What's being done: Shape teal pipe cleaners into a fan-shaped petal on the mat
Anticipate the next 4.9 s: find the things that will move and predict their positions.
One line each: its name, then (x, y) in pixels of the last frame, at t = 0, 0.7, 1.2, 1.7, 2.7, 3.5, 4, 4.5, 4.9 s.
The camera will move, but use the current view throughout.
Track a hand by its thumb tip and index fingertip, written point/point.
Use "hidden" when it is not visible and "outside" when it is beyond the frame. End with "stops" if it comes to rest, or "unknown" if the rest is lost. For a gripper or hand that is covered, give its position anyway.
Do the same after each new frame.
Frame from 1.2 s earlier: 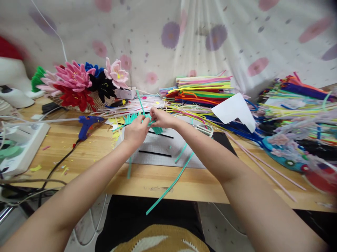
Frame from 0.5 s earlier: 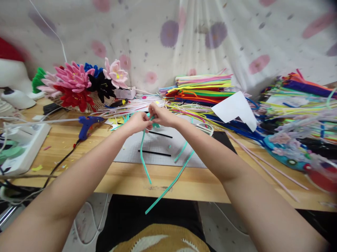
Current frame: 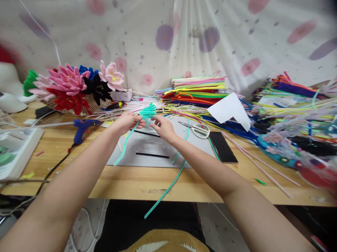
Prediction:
teal pipe cleaner fringed petal: (146, 113) (148, 121) (147, 121) (147, 121) (151, 121) stops
left hand: (143, 118)/(142, 119) (148, 129)/(145, 128) (148, 128)/(146, 128) (150, 129)/(147, 130) (157, 135)/(159, 126) (159, 131)/(153, 127) (156, 126)/(152, 128) (154, 124)/(152, 128) (154, 126)/(153, 131)
right hand: (151, 125)/(150, 123) (159, 134)/(159, 136) (159, 132)/(159, 131) unknown

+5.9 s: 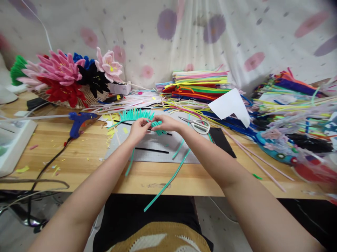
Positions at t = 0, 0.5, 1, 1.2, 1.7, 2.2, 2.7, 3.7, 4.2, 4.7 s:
left hand: (154, 123)/(150, 123) (150, 123)/(142, 119) (149, 124)/(143, 121) (146, 126)/(146, 121) (144, 127)/(146, 127) (148, 130)/(147, 130) (148, 131)/(147, 129) (147, 125)/(146, 118) (145, 127)/(146, 128) (148, 128)/(147, 129)
right hand: (153, 129)/(152, 124) (151, 129)/(151, 123) (151, 128)/(151, 122) (150, 127)/(150, 120) (151, 126)/(148, 122) (152, 131)/(149, 121) (152, 130)/(149, 120) (151, 126)/(151, 116) (151, 126)/(148, 119) (152, 127)/(149, 120)

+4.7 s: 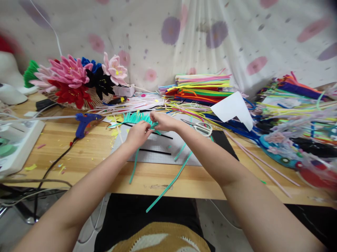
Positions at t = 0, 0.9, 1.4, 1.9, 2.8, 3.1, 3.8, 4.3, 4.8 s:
white-handled scissors: (201, 128) (198, 127) (197, 126) (192, 126) (168, 132) (168, 132) (195, 123) (200, 126) (203, 130)
left hand: (151, 130)/(150, 130) (156, 128)/(153, 129) (161, 128)/(158, 129) (161, 128)/(159, 128) (164, 133)/(161, 129) (164, 133)/(161, 130) (159, 128)/(156, 133) (145, 129)/(142, 132) (144, 133)/(144, 135)
right hand: (155, 129)/(152, 122) (175, 118)/(174, 113) (200, 128)/(199, 126) (188, 129)/(190, 119) (169, 137)/(170, 129) (170, 136)/(171, 129) (195, 124)/(198, 120) (199, 128)/(204, 123) (147, 136)/(145, 132)

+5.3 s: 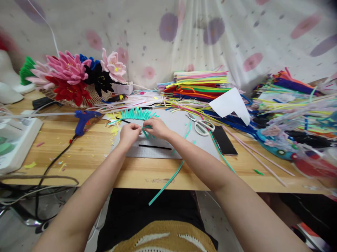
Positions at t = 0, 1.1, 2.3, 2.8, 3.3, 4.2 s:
teal pipe cleaner fringed petal: (141, 115) (144, 106) (137, 125) (135, 126) stops
short teal pipe cleaner: (188, 132) (188, 132) (207, 59) (195, 122) (194, 125) (193, 125)
left hand: (142, 128)/(141, 130) (150, 102)/(148, 97) (152, 117)/(155, 115) (160, 131)/(163, 124) (161, 131)/(162, 128) (161, 130)/(163, 130)
right hand: (144, 129)/(143, 128) (178, 132)/(176, 130) (206, 67)/(202, 74) (176, 124)/(172, 124) (175, 129)/(172, 129) (173, 127)/(170, 128)

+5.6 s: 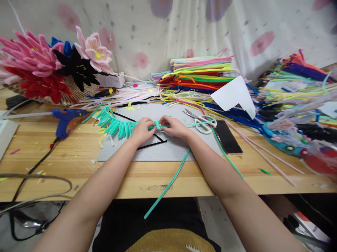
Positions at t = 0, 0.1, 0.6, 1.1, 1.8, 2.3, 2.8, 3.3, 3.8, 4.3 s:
short teal pipe cleaner: (190, 125) (193, 125) (189, 124) (189, 124) (188, 125) (185, 117) stops

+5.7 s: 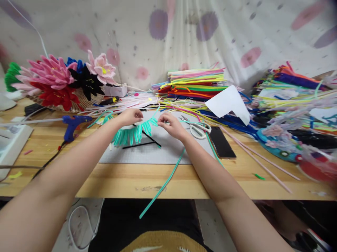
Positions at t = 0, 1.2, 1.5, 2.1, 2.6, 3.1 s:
teal pipe cleaner fringed petal: (130, 132) (133, 153) (138, 142) (139, 139) (138, 142) (137, 131)
black pipe cleaner: (139, 145) (132, 131) (139, 101) stops
black pipe cleaner: (148, 137) (148, 137) (148, 137) (144, 121) (143, 100) (139, 102)
short teal pipe cleaner: (183, 121) (188, 120) (191, 119) (191, 121) (189, 121) (187, 122)
left hand: (142, 120)/(143, 118) (142, 119)/(145, 120) (142, 98)/(137, 87) (136, 121)/(138, 119) (144, 108)/(140, 98) (147, 136)/(156, 125)
right hand: (158, 123)/(160, 125) (164, 126)/(165, 128) (166, 126)/(165, 127) (168, 128)/(167, 129) (166, 128)/(166, 130) (163, 130)/(163, 132)

